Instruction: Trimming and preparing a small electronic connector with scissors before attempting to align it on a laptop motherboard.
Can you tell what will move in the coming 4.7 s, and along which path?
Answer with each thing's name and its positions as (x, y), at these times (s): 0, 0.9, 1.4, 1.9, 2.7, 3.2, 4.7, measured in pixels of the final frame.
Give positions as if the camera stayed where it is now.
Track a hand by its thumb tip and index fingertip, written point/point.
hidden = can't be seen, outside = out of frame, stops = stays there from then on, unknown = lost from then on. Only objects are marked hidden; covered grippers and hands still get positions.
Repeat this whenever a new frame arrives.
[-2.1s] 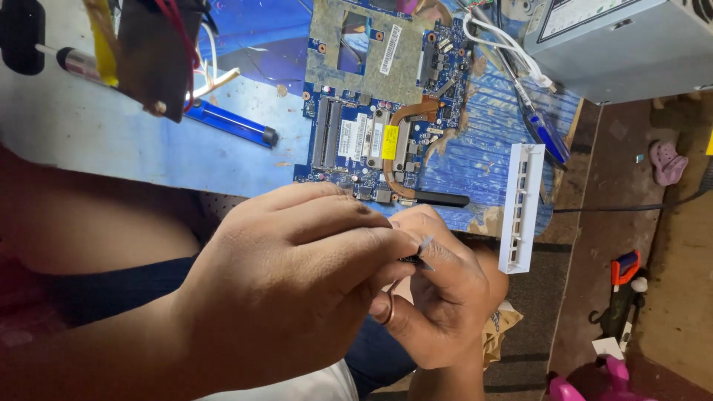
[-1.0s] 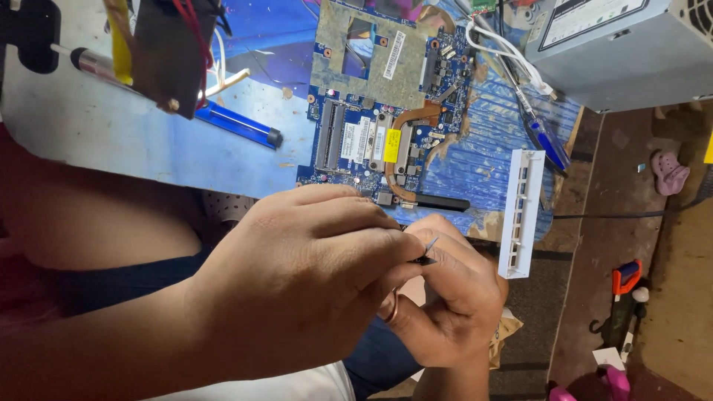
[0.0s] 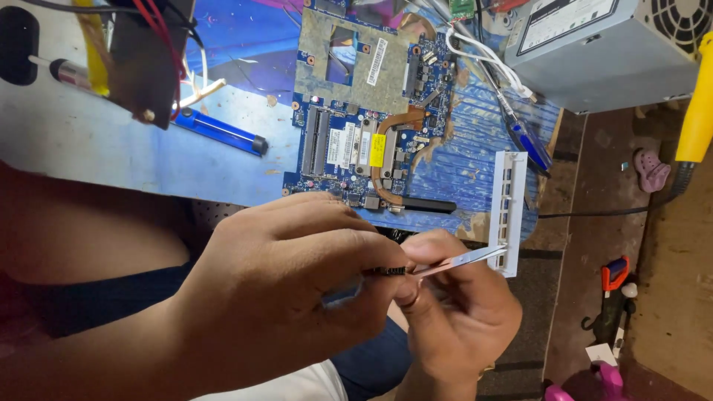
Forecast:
small metal scissors: (441, 266) (415, 246) (409, 234) (424, 223) (442, 211) (465, 175) hidden
small black electronic connector: (388, 271) (390, 251) (388, 242) (388, 238) (388, 219) (377, 178) (380, 186)
left hand: (393, 268)/(400, 261) (387, 242)/(396, 248) (396, 239)/(396, 240) (400, 239)/(394, 235) (393, 227)/(407, 219) (368, 193)/(382, 183) (377, 186)/(371, 177)
right hand: (402, 286)/(413, 248) (372, 276)/(393, 296) (375, 259)/(377, 273) (382, 246)/(381, 273) (423, 226)/(430, 231) (473, 202)/(472, 221) (410, 185)/(439, 143)

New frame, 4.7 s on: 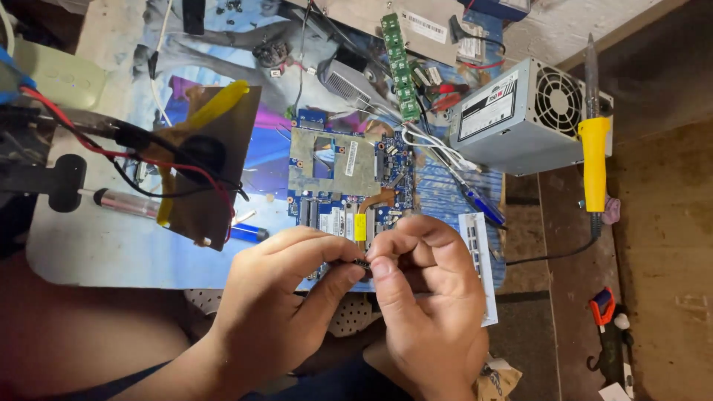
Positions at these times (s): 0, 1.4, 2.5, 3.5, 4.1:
small black electronic connector: (362, 265) (360, 250) (358, 247) (322, 294) (315, 298)
left hand: (360, 266)/(354, 259) (343, 254)/(344, 244) (342, 258)/(344, 241) (305, 311)/(309, 288) (308, 301)/(316, 295)
right hand: (384, 262)/(401, 227) (368, 259)/(412, 216) (366, 254)/(412, 220) (327, 305)/(340, 295) (320, 320)/(353, 310)

